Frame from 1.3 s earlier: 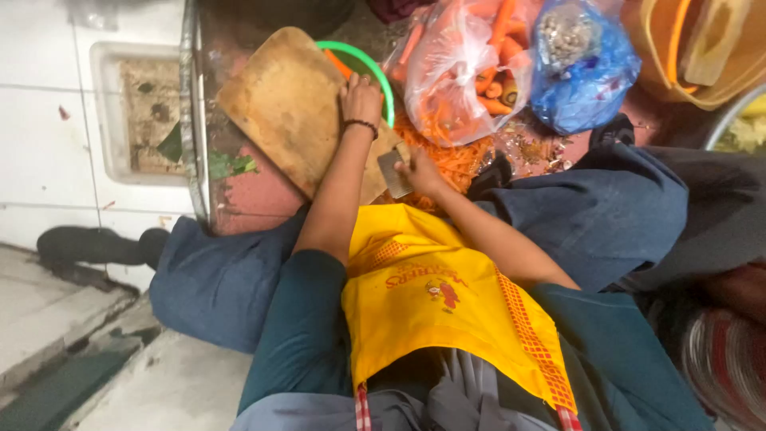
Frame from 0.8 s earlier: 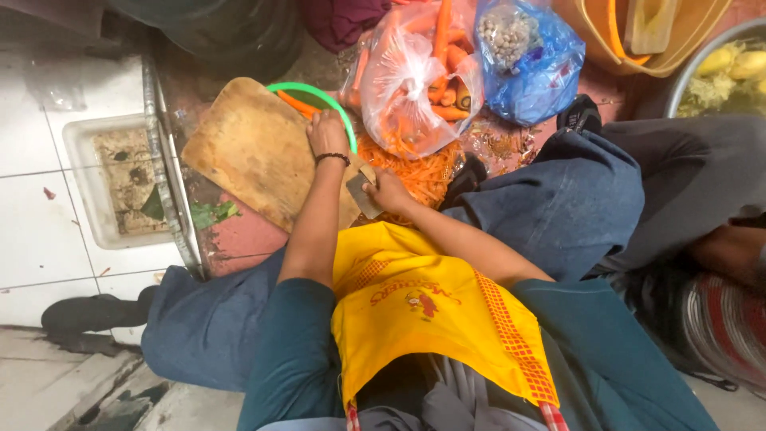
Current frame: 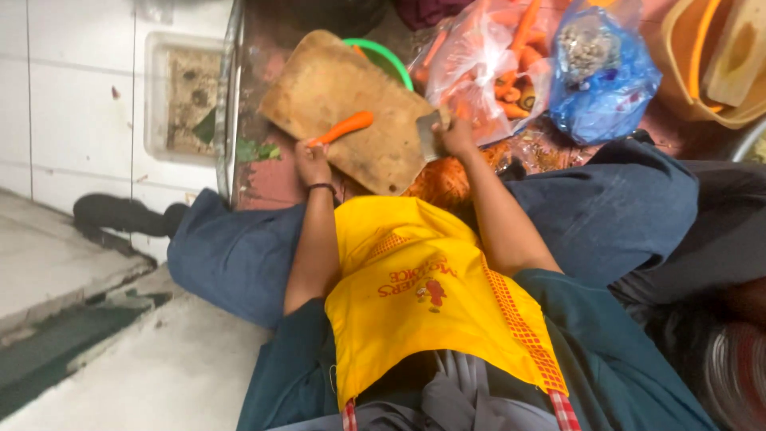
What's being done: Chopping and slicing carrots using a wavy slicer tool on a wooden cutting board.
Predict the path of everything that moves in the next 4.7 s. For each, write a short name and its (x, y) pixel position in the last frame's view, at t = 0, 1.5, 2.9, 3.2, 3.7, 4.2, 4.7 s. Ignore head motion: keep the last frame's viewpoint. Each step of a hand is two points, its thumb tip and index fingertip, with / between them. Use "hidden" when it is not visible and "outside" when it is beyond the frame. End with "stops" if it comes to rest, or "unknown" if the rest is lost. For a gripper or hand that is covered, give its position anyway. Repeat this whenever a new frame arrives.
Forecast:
wooden cutting board: (349, 114) (349, 114) (336, 110) (337, 114) (331, 113) (342, 103) (312, 98)
wavy metal slicer: (432, 134) (359, 105) (468, 97) stops
peeled carrot: (342, 128) (353, 138) (288, 153) (288, 154) (290, 163) (308, 159) (261, 121)
round orange colander: (733, 54) (733, 54) (730, 30) (744, 19) outside outside (550, 10)
left hand: (318, 142)/(312, 137) (369, 137)/(372, 119) (301, 140)/(280, 137) (298, 136)/(282, 139) (298, 141)/(295, 152) (320, 137)/(313, 150) (286, 118)/(274, 112)
right hand: (433, 126)/(439, 121) (382, 122)/(383, 111) (669, 22)/(695, 11) (672, 32)/(704, 17) outside outside (489, 84)/(500, 64)

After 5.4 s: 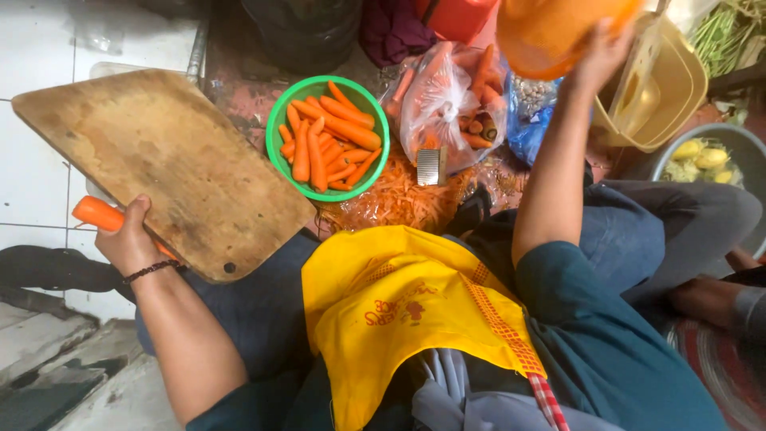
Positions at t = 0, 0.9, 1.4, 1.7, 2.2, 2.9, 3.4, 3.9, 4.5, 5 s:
wooden cutting board: (174, 165) (163, 145) (158, 166) (162, 164) (157, 172) (172, 171) (162, 165) (162, 165) (179, 174) (174, 176)
peeled carrot: (110, 219) (110, 203) (101, 222) (104, 220) (102, 227) (112, 222) (101, 217) (105, 216) (117, 218) (112, 219)
round orange colander: (563, 26) (490, 60) (501, 70) stops
pair of long peeled carrots: (349, 123) (349, 123) (349, 123) (342, 116) (495, 41) (506, 75) stops
handful of peeled carrots: (308, 156) (308, 156) (308, 156) (308, 156) (308, 156) (319, 166) (339, 160) (395, 78) (497, 83) (497, 83)
right hand: (603, 21)/(614, 6) (469, 114)/(465, 95) (366, 134)/(361, 96) (361, 140)/(366, 107) (488, 77)/(520, 60) (329, 163)/(305, 156) (355, 171)/(343, 137) (401, 103)/(422, 58) (384, 116)/(373, 95) (333, 167)/(327, 129)

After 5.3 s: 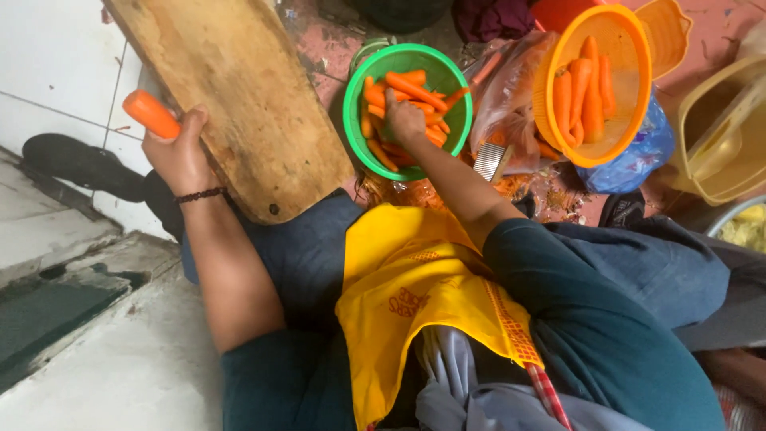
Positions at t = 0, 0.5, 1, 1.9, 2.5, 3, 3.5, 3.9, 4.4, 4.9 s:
wooden cutting board: (237, 91) (235, 98) (245, 99) (239, 92) (239, 84) (252, 92) (257, 89) (253, 92) (264, 94) (270, 94)
peeled carrot: (157, 117) (156, 117) (169, 116) (167, 108) (170, 105) (177, 104) (181, 101) (179, 100) (185, 96) (191, 94)
handful of peeled carrots: (401, 110) (593, 27) (579, 102) (579, 102) hidden hidden hidden hidden hidden hidden
handful of peeled carrots: hidden (409, 92) (409, 92) (413, 102) (578, 45) (579, 74) (579, 74) (579, 74) hidden hidden
handful of peeled carrots: hidden hidden hidden hidden hidden hidden (393, 118) (400, 116) (583, 42) (568, 71)
left hand: (199, 111)/(181, 110) (199, 108)/(178, 102) (211, 110)/(191, 110) (209, 105)/(192, 98) (213, 101)/(194, 97) (221, 101)/(201, 91) (224, 100)/(206, 96) (220, 99)/(202, 93) (227, 96)/(211, 90) (235, 97)/(216, 91)
right hand: (385, 123)/(391, 87) (554, 59)/(603, 20) (483, 80)/(492, 56) (410, 132)/(412, 98) (544, 80)/(568, 35) (501, 78)/(518, 64) (378, 141)/(381, 109) (390, 125)/(401, 93) (554, 53)/(580, 22) (469, 89)/(480, 75)

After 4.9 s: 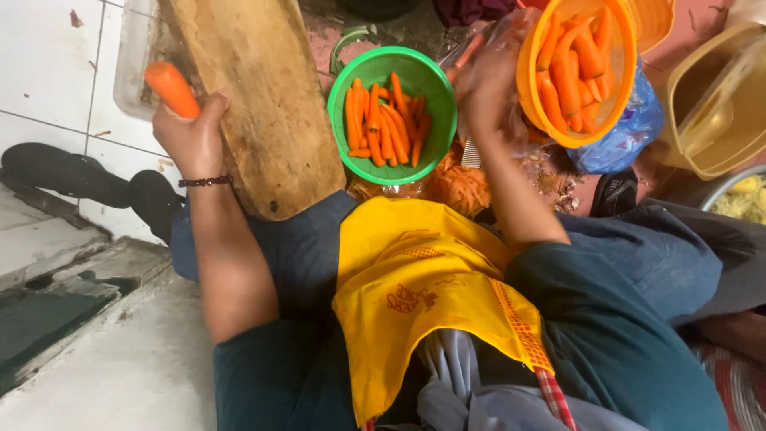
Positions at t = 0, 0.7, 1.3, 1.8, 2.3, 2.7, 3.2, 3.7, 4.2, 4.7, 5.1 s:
wooden cutting board: (257, 90) (257, 93) (321, 96) (375, 113) (366, 106) stops
wavy metal slicer: (470, 156) (470, 156) (470, 156) (470, 156) (477, 153) (452, 145) (413, 133) (388, 128) (380, 125) (369, 139) (381, 140)
peeled carrot: (176, 92) (181, 97) (236, 91) (319, 124) (370, 119) (387, 143) (381, 136) (378, 139) (377, 142) (368, 148) (373, 144)
handful of peeled carrots: (419, 129) (413, 105) (578, 44) (559, 68) hidden hidden hidden hidden hidden hidden hidden
left hand: (221, 94)/(202, 88) (223, 99)/(204, 94) (273, 98)/(261, 91) (334, 129)/(324, 131) (372, 124)/(360, 107) (376, 153)/(372, 138) (375, 147)/(370, 137) (374, 148)/(373, 138) (372, 149)/(371, 138) (370, 149)/(366, 139) (379, 148)/(373, 135)
right hand: (464, 75)/(474, 59) (399, 130)/(406, 88) (559, 57)/(585, 20) (486, 119)/(510, 111) (476, 144)/(495, 137) (448, 141)/(462, 133) (416, 129)/(427, 127) (400, 130)/(407, 126) (399, 130)/(399, 122) (382, 145)/(383, 130) (388, 143)/(398, 128)

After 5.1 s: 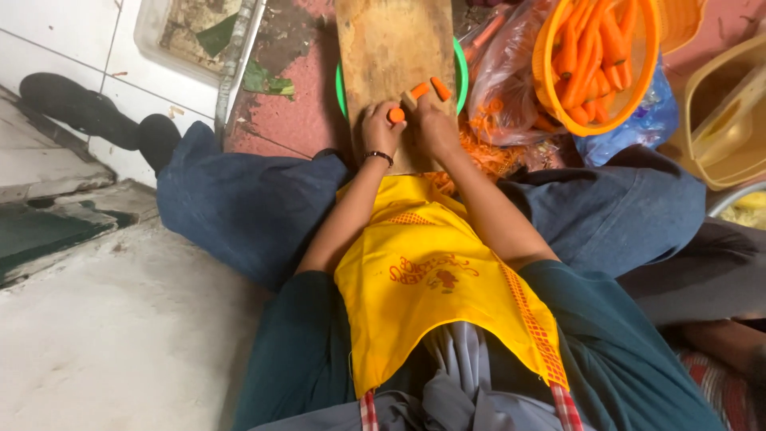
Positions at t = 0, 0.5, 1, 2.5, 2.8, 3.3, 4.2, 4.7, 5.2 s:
wavy metal slicer: (410, 104) (417, 106) (420, 115) (427, 100) (429, 102) (420, 107) (408, 101) stops
left hand: (401, 121)/(396, 106) (404, 113)/(398, 110) (401, 106)/(397, 102) (407, 92)/(408, 92) (411, 97)/(413, 96) (407, 114)/(398, 107) (403, 111)/(398, 110) stops
right hand: (411, 115)/(424, 101) (425, 116)/(433, 100) (423, 110)/(426, 94) (433, 94)/(431, 86) (433, 98)/(431, 90) (423, 111)/(433, 103) (416, 117)/(423, 99) (414, 115)/(419, 90) (423, 117)/(427, 90)

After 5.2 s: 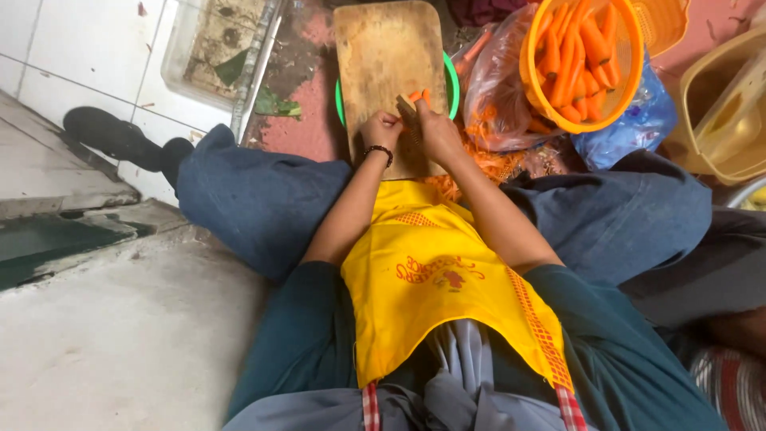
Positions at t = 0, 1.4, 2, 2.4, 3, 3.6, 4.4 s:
wavy metal slicer: (407, 111) (405, 110) (425, 130) (411, 130) (402, 120) (399, 123) (411, 119)
peeled carrot: (394, 120) (403, 145) (402, 135) (392, 139) (393, 130) (395, 134) (399, 132)
left hand: (401, 122)/(397, 121) (399, 120)/(400, 117) (397, 139)/(396, 127) (384, 132)/(388, 124) (394, 134)/(389, 127) (390, 131)/(389, 127) (393, 120)/(388, 113)
right hand: (419, 127)/(421, 103) (426, 105)/(434, 82) (428, 138)/(434, 124) (412, 134)/(421, 125) (403, 124)/(412, 122) (403, 125)/(410, 120) (413, 117)/(424, 107)

